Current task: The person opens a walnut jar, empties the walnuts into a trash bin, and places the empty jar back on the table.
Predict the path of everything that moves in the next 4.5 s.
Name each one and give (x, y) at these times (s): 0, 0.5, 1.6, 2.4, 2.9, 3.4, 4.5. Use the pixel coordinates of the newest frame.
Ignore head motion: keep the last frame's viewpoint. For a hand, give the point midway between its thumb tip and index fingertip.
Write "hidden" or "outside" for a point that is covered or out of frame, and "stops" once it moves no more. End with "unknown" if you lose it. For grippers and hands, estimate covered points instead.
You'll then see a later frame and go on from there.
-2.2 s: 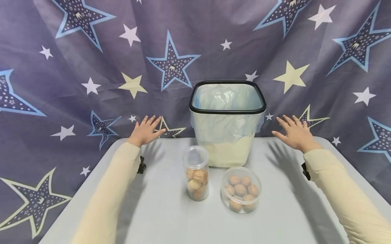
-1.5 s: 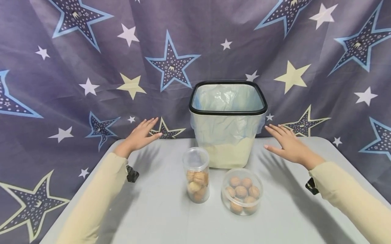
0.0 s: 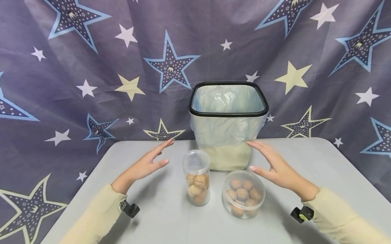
tall clear plastic walnut jar: (197, 180) (197, 180) (197, 180) (197, 180) (201, 177) (205, 168) (213, 168)
small clear plastic jar lid: (196, 161) (196, 161) (196, 160) (196, 161) (202, 154) (214, 143) (229, 144)
left hand: (167, 149) (177, 159) (191, 172) (195, 177) (197, 172) (201, 167) (208, 167)
right hand: (244, 154) (226, 158) (195, 155) (191, 159) (198, 152) (210, 142) (225, 142)

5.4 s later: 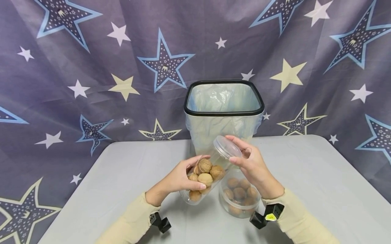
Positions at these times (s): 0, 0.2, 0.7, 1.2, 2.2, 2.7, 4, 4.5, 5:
small clear plastic jar lid: (228, 148) (228, 148) (228, 149) (228, 150) (228, 151) (230, 150) (229, 154) stops

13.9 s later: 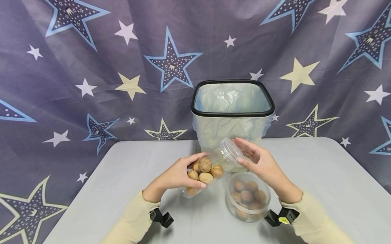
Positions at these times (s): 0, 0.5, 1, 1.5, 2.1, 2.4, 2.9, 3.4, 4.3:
small clear plastic jar lid: (232, 152) (232, 153) (232, 154) (234, 157) stops
right hand: (232, 148) (232, 151) (232, 152) (233, 154) stops

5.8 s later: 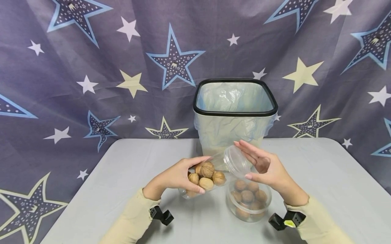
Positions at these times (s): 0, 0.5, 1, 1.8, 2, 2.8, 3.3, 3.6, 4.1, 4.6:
small clear plastic jar lid: (237, 161) (237, 160) (237, 160) (236, 160) (239, 160) (263, 167) (282, 173) (289, 175) (286, 183) (286, 182)
right hand: (238, 158) (239, 153) (236, 157) (236, 157) (238, 157) (263, 164) (282, 168) (287, 169) (285, 172) (284, 173)

